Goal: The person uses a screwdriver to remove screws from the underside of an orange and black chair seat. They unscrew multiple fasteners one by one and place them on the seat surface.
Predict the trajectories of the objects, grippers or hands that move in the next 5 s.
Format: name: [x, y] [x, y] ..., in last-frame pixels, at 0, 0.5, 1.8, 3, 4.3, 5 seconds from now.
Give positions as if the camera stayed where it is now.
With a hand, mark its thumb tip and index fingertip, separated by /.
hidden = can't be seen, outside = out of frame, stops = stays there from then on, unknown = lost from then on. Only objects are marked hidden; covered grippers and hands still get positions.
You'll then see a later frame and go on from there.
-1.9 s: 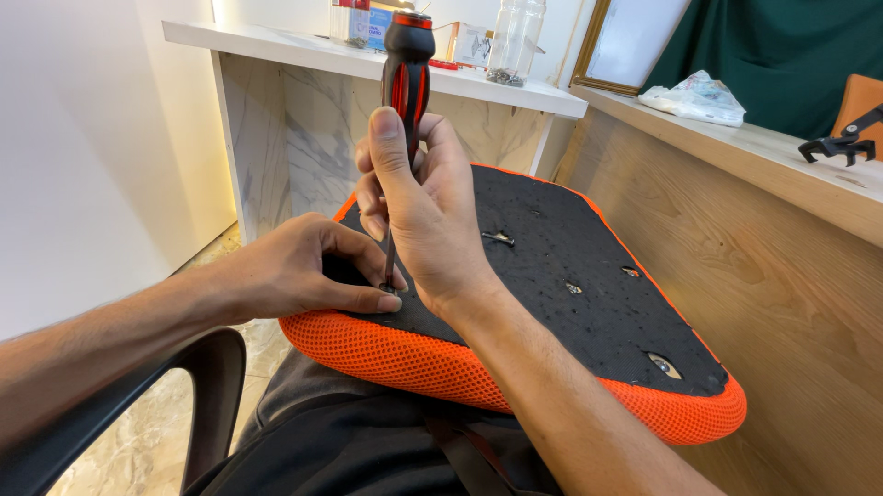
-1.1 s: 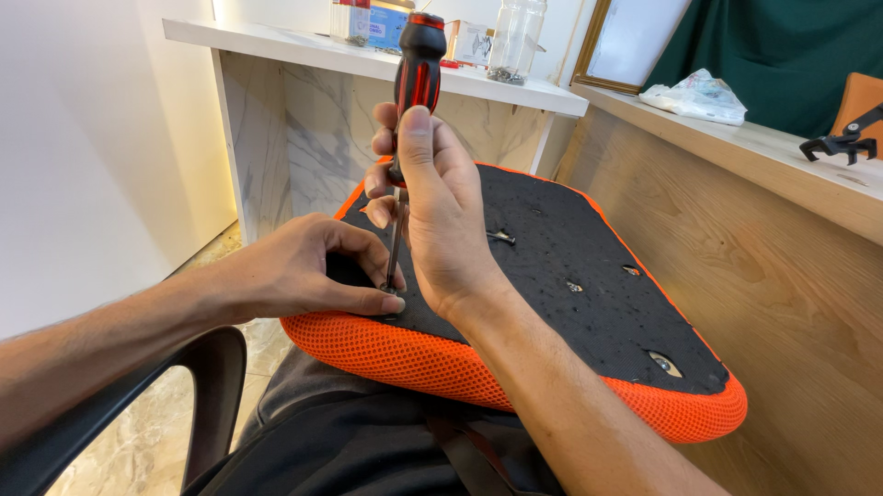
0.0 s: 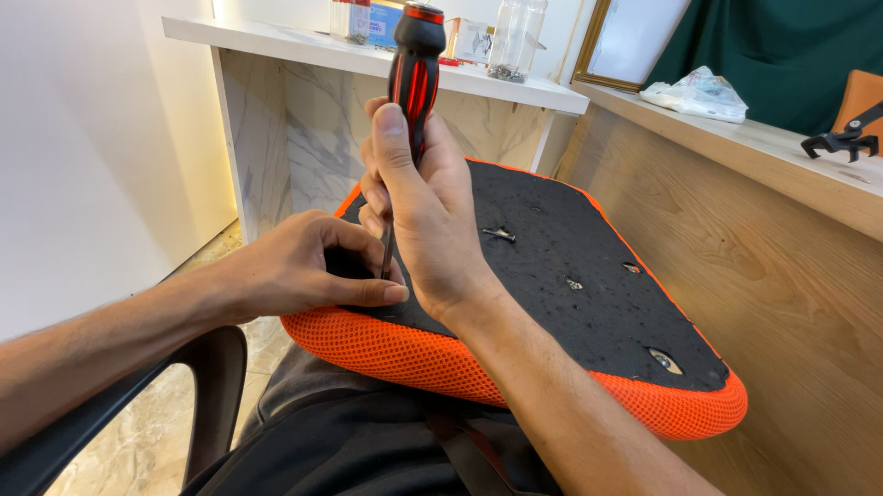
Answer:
red and black screwdriver: [407, 127] [404, 125] [412, 133] [402, 133] [439, 140] [436, 141]
left hand: [394, 300]/[374, 304] [388, 299]/[377, 292] [372, 306]/[397, 267] [331, 257]/[393, 202] [369, 308]/[400, 275] [371, 292]/[388, 283]
right hand: [387, 105]/[356, 110] [395, 107]/[357, 104] [429, 104]/[364, 102] [400, 126]/[383, 124] [461, 127]/[409, 127] [476, 117]/[394, 113]

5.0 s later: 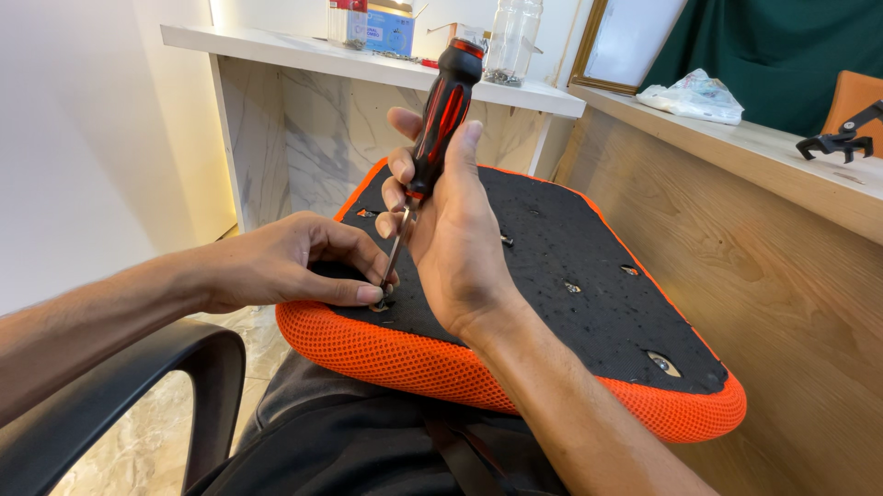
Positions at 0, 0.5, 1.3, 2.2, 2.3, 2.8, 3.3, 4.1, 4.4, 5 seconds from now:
red and black screwdriver: [435, 146] [434, 145] [447, 155] [427, 145] [432, 145] [437, 146] [430, 145] [428, 144] [411, 141] [423, 143]
left hand: [371, 297]/[387, 287] [371, 298]/[383, 288] [368, 301]/[391, 286] [369, 303]/[387, 287] [366, 304]/[382, 285] [383, 232]/[376, 257] [382, 259]/[382, 255] [392, 255]/[393, 185] [392, 264]/[391, 260] [389, 269]/[371, 280]
right hand: [475, 122]/[392, 118] [457, 124]/[393, 120] [460, 120]/[415, 124] [429, 125]/[386, 124] [457, 126]/[391, 120] [465, 125]/[394, 122] [450, 134]/[404, 134] [459, 125]/[385, 116] [414, 134]/[388, 134] [428, 124]/[376, 128]

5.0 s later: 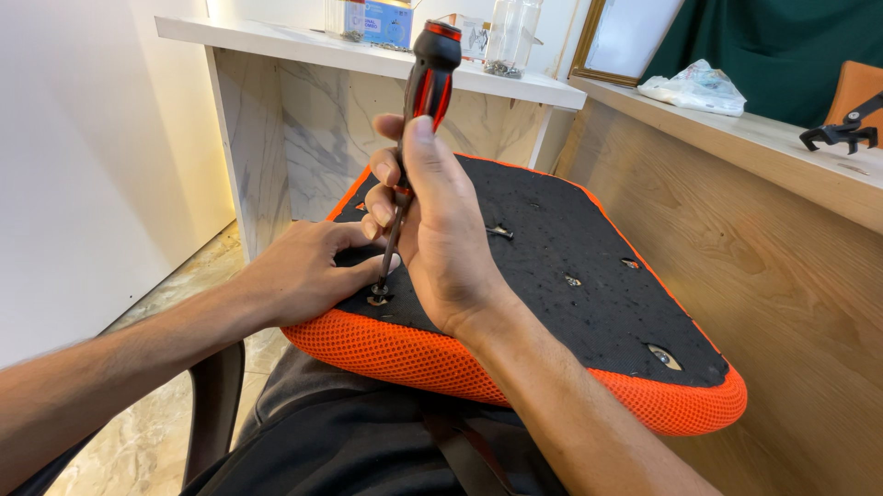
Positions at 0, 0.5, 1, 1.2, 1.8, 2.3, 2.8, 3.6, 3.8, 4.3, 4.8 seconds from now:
red and black screwdriver: [418, 135] [426, 139] [426, 139] [415, 137] [421, 137] [431, 142] [435, 142] [417, 141] [403, 136] [409, 136] [416, 138]
left hand: [387, 263]/[369, 274] [398, 273]/[393, 255] [395, 273]/[397, 256] [396, 273]/[400, 256] [399, 274]/[380, 269] [394, 272]/[390, 258] [395, 275]/[392, 255] [401, 278]/[402, 258] stops
right hand: [422, 115]/[371, 120] [453, 121]/[385, 111] [461, 117]/[380, 105] [427, 131]/[392, 126] [430, 120]/[375, 118] [461, 113]/[389, 107] [440, 118]/[394, 115] [448, 130]/[394, 118] [399, 133]/[386, 128] [402, 128]/[385, 137] [404, 139]/[389, 139]

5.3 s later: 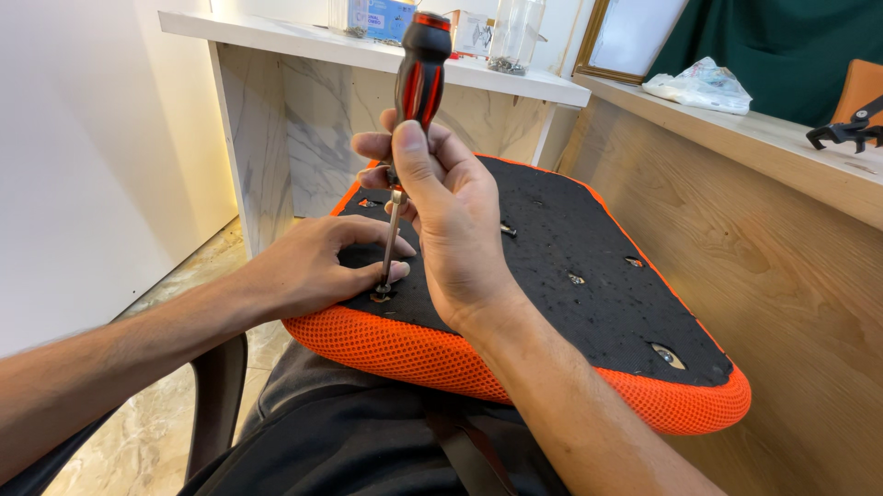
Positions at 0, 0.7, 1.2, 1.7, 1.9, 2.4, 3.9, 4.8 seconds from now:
left hand: [404, 274]/[407, 259] [405, 273]/[398, 258] [410, 273]/[402, 257] [407, 274]/[392, 266] [406, 270]/[397, 263] [407, 271]/[390, 264] [407, 270]/[396, 261] [402, 272]/[405, 261]
right hand: [415, 133]/[385, 123] [396, 129]/[378, 129] [387, 134]/[375, 127] [384, 127]/[371, 129] [454, 119]/[390, 107] [459, 129]/[398, 119] [403, 136]/[389, 138] [438, 115]/[390, 123]

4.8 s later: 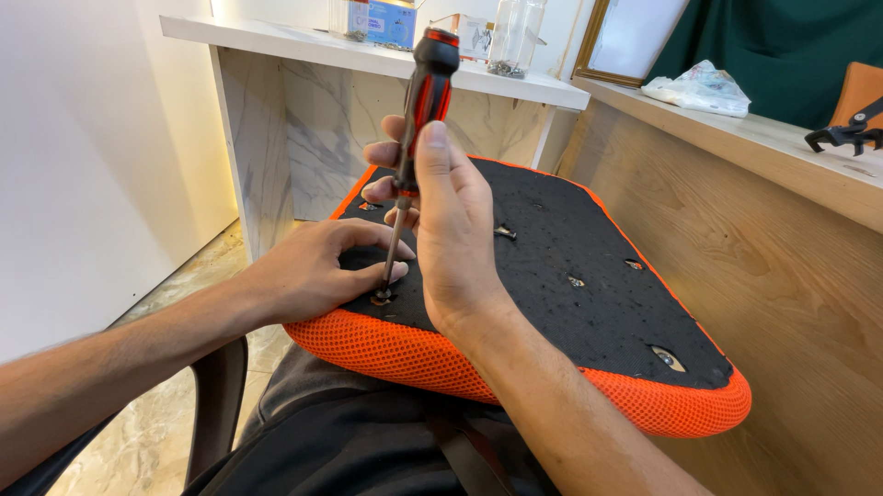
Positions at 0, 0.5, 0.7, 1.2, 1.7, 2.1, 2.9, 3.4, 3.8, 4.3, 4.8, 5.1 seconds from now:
red and black screwdriver: [418, 139] [415, 138] [420, 140] [430, 144] [428, 145] [413, 142] [439, 154] [446, 162] [455, 163] [453, 161] [448, 156] [422, 150]
left hand: [402, 274]/[405, 263] [400, 273]/[407, 261] [403, 275]/[408, 260] [383, 258]/[404, 255] stops
right hand: [437, 118]/[389, 126] [435, 117]/[378, 123] [396, 130]/[401, 139] [405, 129]/[403, 139] [401, 135]/[400, 140] [410, 132]/[384, 130] [463, 146]/[401, 141] [469, 134]/[427, 133] [473, 137]/[423, 142] [445, 136]/[417, 141] [402, 145]/[402, 142] [439, 144]/[395, 134]

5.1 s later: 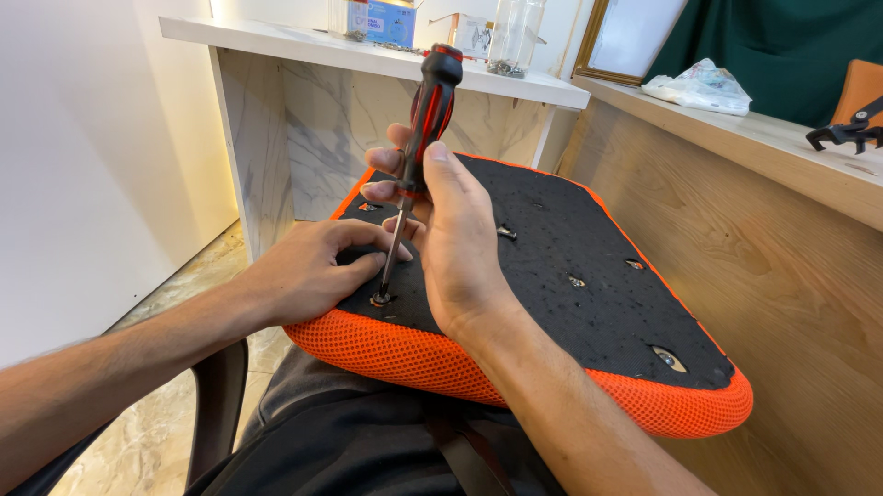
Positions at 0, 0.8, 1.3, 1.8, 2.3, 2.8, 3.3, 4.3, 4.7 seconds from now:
red and black screwdriver: [422, 150] [456, 159] [441, 153] [415, 143] [418, 145] [440, 157] [439, 158] [410, 145] [424, 147]
right hand: [439, 144]/[396, 134] [427, 143]/[415, 141] [405, 138]/[397, 152] [404, 141]/[392, 142] [415, 147]/[390, 133] [454, 149]/[411, 129] [445, 142]/[414, 129] [384, 151]/[397, 144] [430, 133]/[400, 136]

